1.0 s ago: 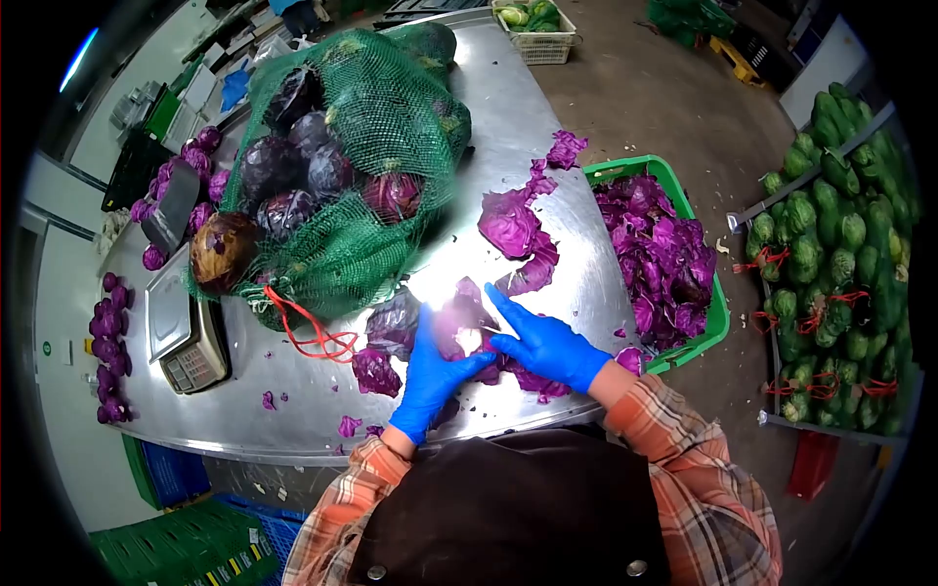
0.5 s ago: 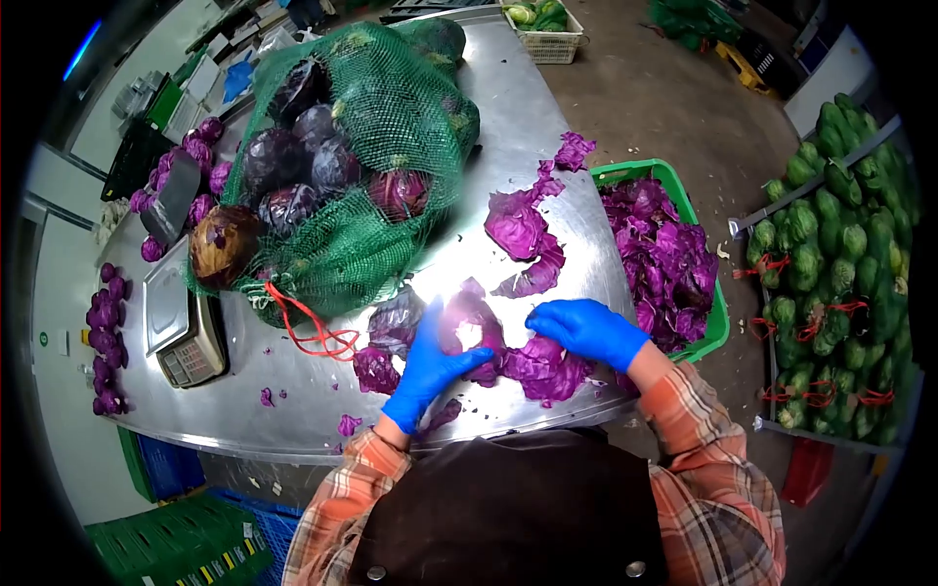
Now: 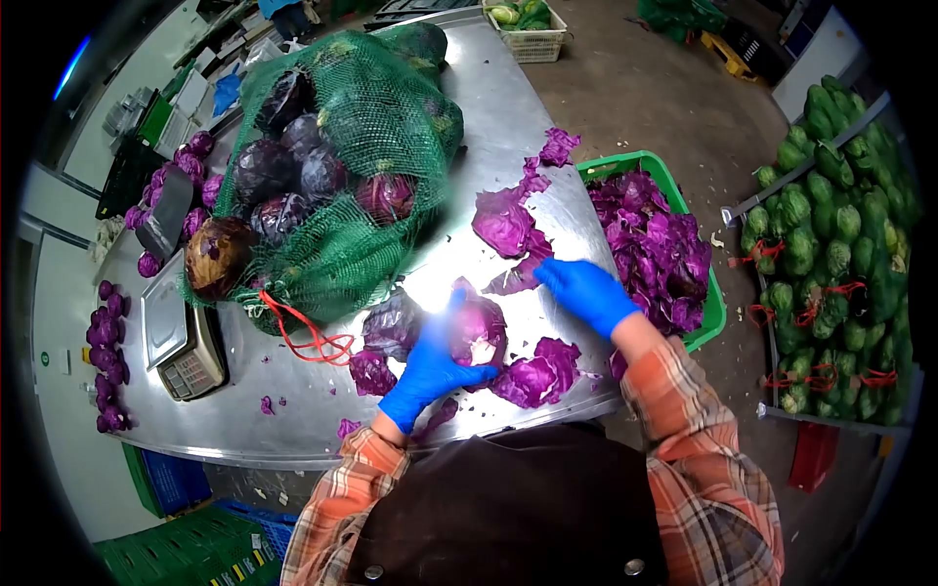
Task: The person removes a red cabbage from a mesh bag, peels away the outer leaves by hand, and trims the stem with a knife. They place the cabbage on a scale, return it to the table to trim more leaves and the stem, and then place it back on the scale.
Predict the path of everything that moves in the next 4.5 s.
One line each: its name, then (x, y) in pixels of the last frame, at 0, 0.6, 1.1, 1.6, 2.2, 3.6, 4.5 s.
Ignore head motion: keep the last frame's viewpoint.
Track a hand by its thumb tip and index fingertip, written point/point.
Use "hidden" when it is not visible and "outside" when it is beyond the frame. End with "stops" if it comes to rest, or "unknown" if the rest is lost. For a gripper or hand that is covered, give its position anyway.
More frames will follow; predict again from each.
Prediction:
red cabbage: (472, 333) (444, 370) (424, 363) (423, 372) (448, 354) (433, 374) (467, 396)
left hand: (492, 369)/(459, 292) (455, 414)/(427, 328) (437, 392)/(407, 332) (431, 391)/(401, 337) (455, 381)/(441, 331) (390, 365)/(423, 346) (487, 397)/(487, 360)
right hand: (542, 275)/(548, 277) (490, 303)/(497, 270) (447, 379)/(433, 329) (498, 325)/(500, 271) (473, 369)/(455, 320) (454, 378)/(444, 333) (476, 388)/(454, 354)

